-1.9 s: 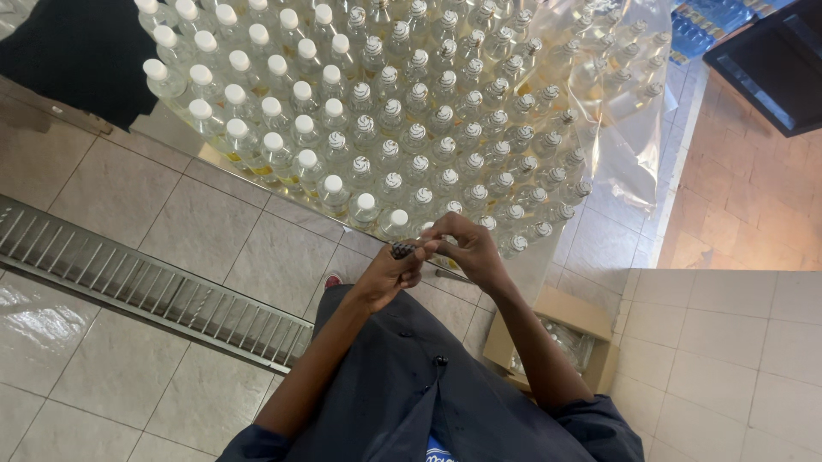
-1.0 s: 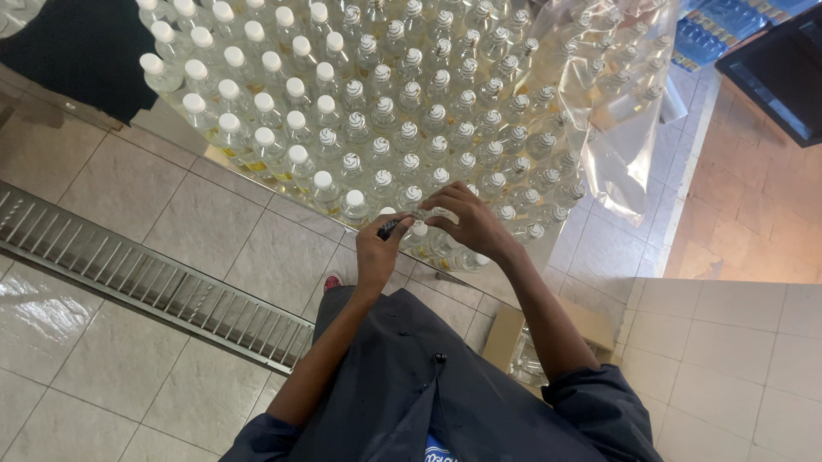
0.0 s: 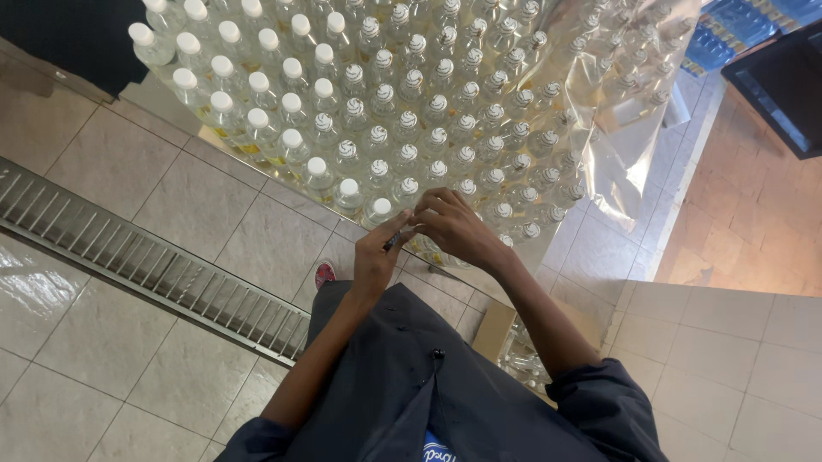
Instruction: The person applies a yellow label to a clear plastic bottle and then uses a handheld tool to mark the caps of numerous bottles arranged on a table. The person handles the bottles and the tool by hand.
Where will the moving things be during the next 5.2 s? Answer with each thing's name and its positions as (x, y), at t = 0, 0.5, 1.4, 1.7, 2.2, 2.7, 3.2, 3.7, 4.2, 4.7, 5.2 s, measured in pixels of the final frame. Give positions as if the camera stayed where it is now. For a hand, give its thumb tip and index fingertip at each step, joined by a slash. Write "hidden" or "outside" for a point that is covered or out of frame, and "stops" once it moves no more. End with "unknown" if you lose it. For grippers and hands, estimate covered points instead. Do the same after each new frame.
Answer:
bundle of black-printed cap seals: (392, 240) (391, 242) (379, 267) (375, 274) (354, 239) (320, 206) (318, 219) (323, 216) (346, 210) (355, 210) (355, 213)
clear plastic cap seal: hidden hidden hidden hidden hidden (351, 202) (339, 205) (352, 214) (376, 205) stops
left hand: (412, 230)/(411, 207) (410, 232)/(409, 212) (417, 280)/(397, 227) (362, 244)/(396, 234) (343, 209)/(382, 213) (343, 197)/(349, 202) (317, 187)/(344, 204) (349, 212)/(352, 219) (366, 195)/(372, 195) (366, 196)/(369, 192) (371, 199)/(374, 197)
right hand: (414, 232)/(414, 227) (422, 228)/(423, 228) (383, 267)/(385, 255) (379, 261)/(378, 253) (364, 230)/(370, 207) (347, 204)/(355, 185) (347, 204)/(351, 198) (348, 214)/(352, 198) (383, 202)/(384, 198) (393, 199)/(396, 197) (393, 212)/(396, 208)

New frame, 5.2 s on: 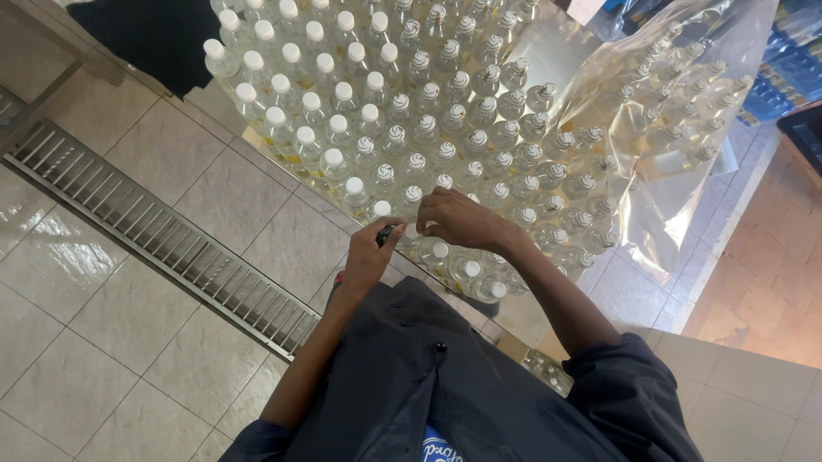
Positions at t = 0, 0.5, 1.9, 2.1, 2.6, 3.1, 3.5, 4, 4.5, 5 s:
bundle of black-printed cap seals: (385, 235) (389, 236) (346, 256) (339, 247) (337, 236) (341, 201) (352, 206) (352, 217) (362, 212) (339, 229)
clear plastic cap seal: hidden hidden hidden hidden (362, 215) (369, 201) (379, 202) (380, 207) (381, 205) hidden
left hand: (403, 224)/(405, 222) (403, 222)/(411, 218) (325, 221)/(380, 224) (329, 216)/(378, 224) (358, 216)/(367, 229) (367, 200)/(369, 208) (368, 197)/(372, 196) (369, 204)/(374, 200) (373, 198)/(383, 190) (325, 195)/(373, 203)
right hand: (422, 238)/(425, 235) (418, 244)/(413, 230) (352, 248)/(346, 243) (339, 242)/(342, 238) (370, 218)/(366, 212) (368, 200)/(368, 199) (386, 201)/(391, 198) (382, 214)/(388, 210) (386, 212)/(384, 207) (336, 231)/(337, 215)

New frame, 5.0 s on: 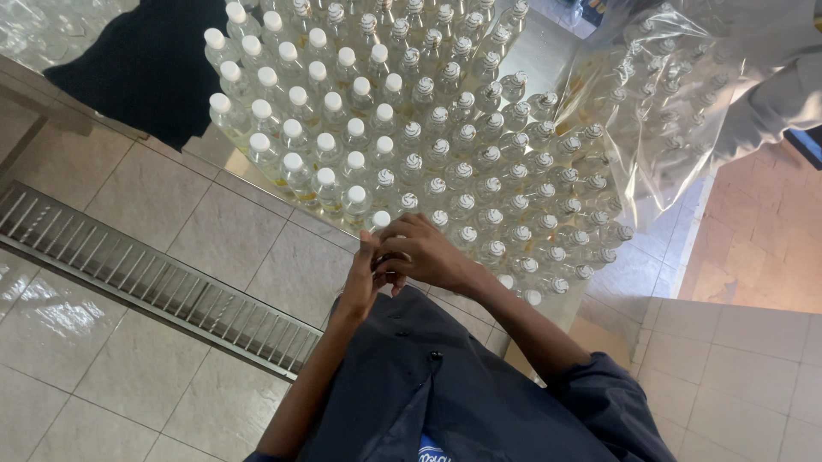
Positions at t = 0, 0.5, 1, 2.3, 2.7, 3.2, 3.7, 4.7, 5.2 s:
bundle of black-printed cap seals: (378, 264) (350, 275) (338, 264) (351, 222) (353, 235) (360, 235) (348, 235) hidden hidden
clear plastic cap seal: hidden hidden (365, 256) (378, 213) (376, 217) (378, 216) hidden hidden hidden
left hand: (362, 234)/(404, 232) (333, 241)/(381, 241) (357, 250)/(372, 259) (364, 208)/(371, 205) (371, 218)/(373, 211) (369, 216)/(375, 197) (330, 208)/(367, 200) (197, 162)/(242, 184) (183, 152)/(221, 167)
right hand: (378, 268)/(377, 252) (355, 268)/(353, 262) (365, 258)/(363, 248) (384, 213)/(390, 209) (382, 231)/(388, 224) (384, 235)/(379, 216) (351, 242)/(351, 221) unknown

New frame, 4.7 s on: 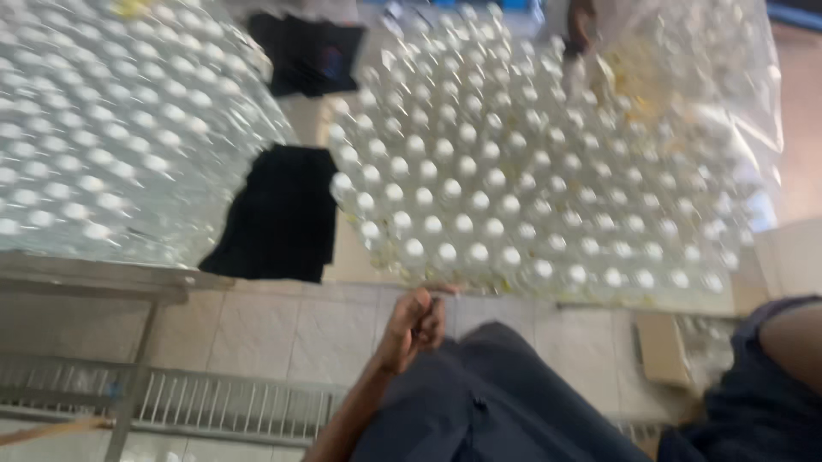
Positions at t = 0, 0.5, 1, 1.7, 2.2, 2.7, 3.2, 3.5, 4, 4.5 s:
bundle of black-printed cap seals: hidden hidden (423, 296) (504, 308) (501, 316) (494, 296) (467, 276) (480, 266) (494, 255) (494, 253)
clear plastic cap seal: hidden hidden hidden hidden (530, 305) (522, 285) (502, 281) (514, 266) (519, 249) (521, 244)
left hand: (423, 290)/(455, 292) (408, 286)/(435, 286) (425, 268)/(453, 271) (500, 266)/(534, 278) (523, 311)/(528, 317) (520, 293)/(515, 303) (493, 271)/(492, 279) (504, 264)/(502, 268) (520, 251)/(518, 246) (520, 246)/(520, 241)

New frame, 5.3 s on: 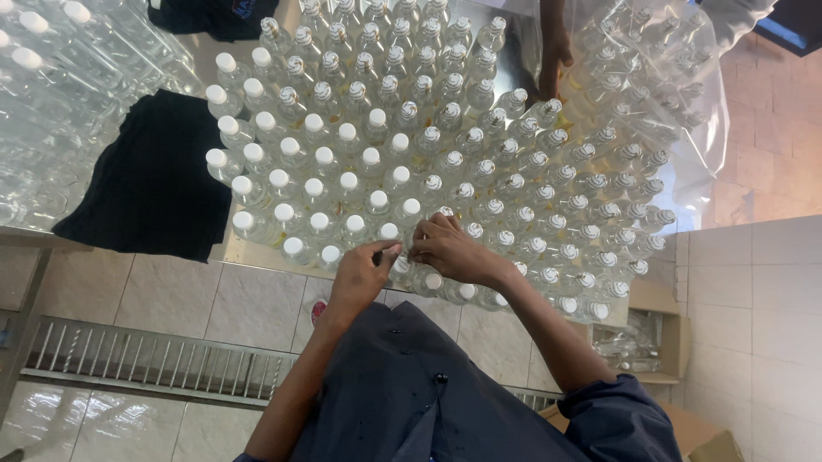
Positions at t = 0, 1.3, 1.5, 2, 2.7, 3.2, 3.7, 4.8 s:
bundle of black-printed cap seals: (378, 258) (384, 272) (382, 276) (376, 287) (367, 302) (287, 315) (294, 279) (369, 203)
clear plastic cap seal: hidden hidden hidden hidden hidden hidden (317, 282) (397, 206)
left hand: (395, 245)/(401, 245) (396, 260)/(409, 248) (400, 254)/(412, 244) (404, 259)/(412, 247) (378, 263)/(406, 269) (289, 282)/(336, 301) (319, 278)/(322, 288) (393, 209)/(395, 211)
right hand: (415, 263)/(419, 261) (394, 305)/(406, 265) (394, 299)/(412, 263) (395, 298)/(412, 265) (360, 300)/(368, 286) (300, 292)/(300, 289) (310, 288)/(311, 279) (393, 211)/(397, 203)

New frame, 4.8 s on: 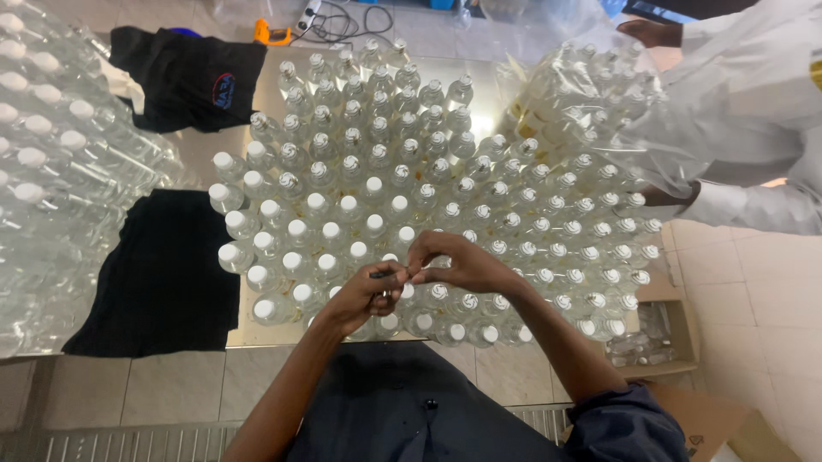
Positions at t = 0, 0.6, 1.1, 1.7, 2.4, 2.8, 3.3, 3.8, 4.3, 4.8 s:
bundle of black-printed cap seals: (381, 273) (379, 195) (374, 200) hidden hidden (375, 231) (381, 301) (386, 304) (392, 289) (401, 282)
clear plastic cap seal: (411, 273) (401, 191) (398, 198) (401, 196) (398, 197) (400, 204) stops
clear plastic cap seal: hidden hidden hidden hidden hidden hidden hidden (400, 284) (414, 267) (421, 258)
left hand: (406, 275)/(407, 276) (393, 192)/(392, 191) (388, 200)/(392, 197) (394, 194)/(396, 194) (394, 197)/(395, 198) (377, 188)/(394, 195) (373, 261)/(415, 277) (393, 279)/(416, 290) (409, 268)/(415, 272) (399, 253)/(413, 260)
right hand: (411, 282)/(412, 273) (414, 189)/(415, 186) (409, 201)/(410, 197) (414, 222)/(399, 192) (411, 221)/(397, 197) (415, 219)/(409, 207) (385, 290)/(384, 281) (399, 291)/(398, 273) (419, 264)/(418, 256) (425, 253)/(425, 244)

